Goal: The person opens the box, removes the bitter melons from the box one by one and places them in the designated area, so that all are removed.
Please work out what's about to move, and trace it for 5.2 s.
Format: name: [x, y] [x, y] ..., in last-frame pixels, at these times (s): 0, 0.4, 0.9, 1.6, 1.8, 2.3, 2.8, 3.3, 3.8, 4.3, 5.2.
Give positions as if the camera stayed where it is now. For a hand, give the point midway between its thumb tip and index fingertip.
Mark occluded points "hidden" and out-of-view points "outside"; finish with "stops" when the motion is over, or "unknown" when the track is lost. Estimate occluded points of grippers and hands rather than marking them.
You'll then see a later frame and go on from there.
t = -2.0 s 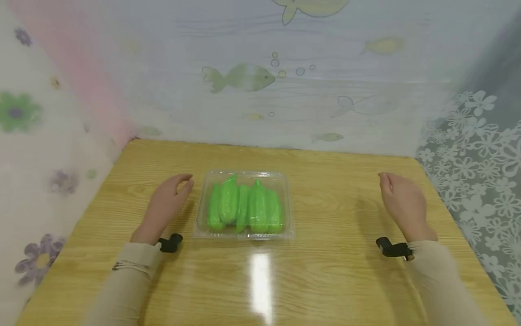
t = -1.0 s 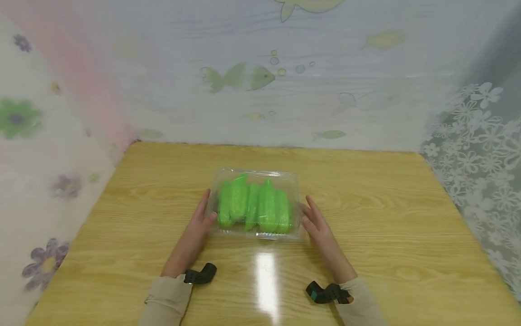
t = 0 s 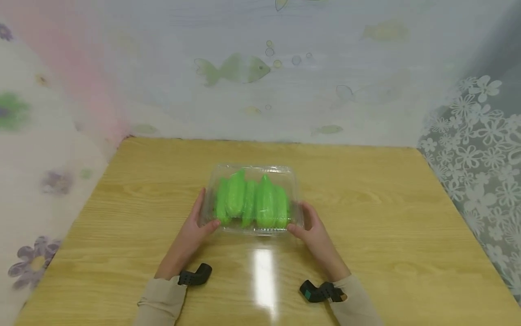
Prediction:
clear plastic clamshell box: [252, 200] [251, 194] stops
green bitter melon: [265, 202] [263, 195] stops
right hand: [290, 213] [287, 211] [289, 209] [290, 211] [293, 208] [294, 198] [283, 200] stops

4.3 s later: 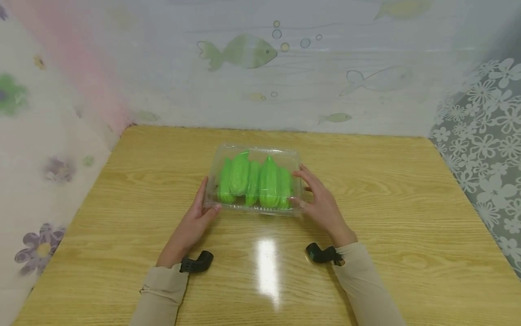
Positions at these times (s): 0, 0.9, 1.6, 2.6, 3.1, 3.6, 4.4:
clear plastic clamshell box: [255, 180] [257, 182] [260, 188] [263, 189] [261, 192] stops
green bitter melon: [269, 183] [271, 184] [275, 189] [277, 191] [277, 194] stops
right hand: [289, 187] [291, 188] [296, 195] [299, 193] [299, 192] [295, 185] [306, 180]

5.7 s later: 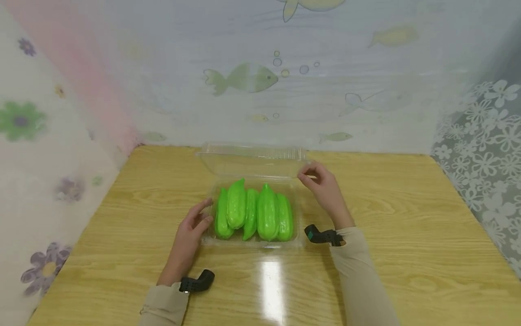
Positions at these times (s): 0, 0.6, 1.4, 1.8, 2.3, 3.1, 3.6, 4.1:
clear plastic clamshell box: [254, 208] [256, 212] [256, 213] [256, 211] [255, 211] [254, 212] [256, 218] [258, 222]
left hand: [210, 209] [209, 212] [209, 213] [209, 211] [210, 209] [210, 210] [210, 218] [210, 224]

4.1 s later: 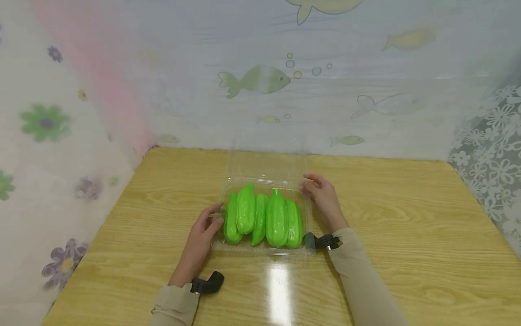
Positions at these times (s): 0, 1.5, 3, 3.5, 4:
green bitter melon: [277, 219] [277, 219] [277, 219] [267, 215] [262, 214]
right hand: [302, 178] [320, 168] [267, 192] [258, 207] [250, 215]

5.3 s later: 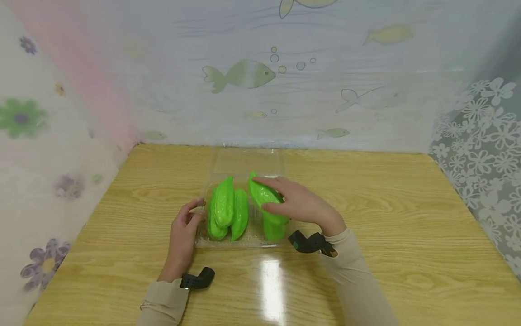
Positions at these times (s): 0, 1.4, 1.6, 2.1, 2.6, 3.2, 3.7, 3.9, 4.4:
green bitter melon: [268, 198] [289, 181] [294, 179] [308, 176] [317, 175] [325, 176] [327, 180] stops
right hand: [255, 193] [279, 166] [285, 164] [300, 160] [310, 160] [319, 161] [320, 165] [320, 166] [324, 166]

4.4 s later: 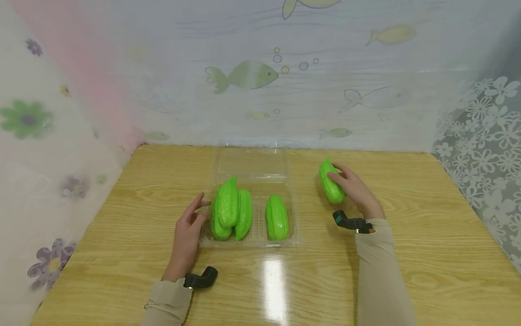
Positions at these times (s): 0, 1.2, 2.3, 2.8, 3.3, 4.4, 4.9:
left hand: [202, 202] [201, 188] [202, 180] [202, 179] [202, 180] [204, 183] [204, 187]
right hand: [328, 167] [336, 166] [340, 161] [355, 147] [343, 137] [317, 150] [300, 157]

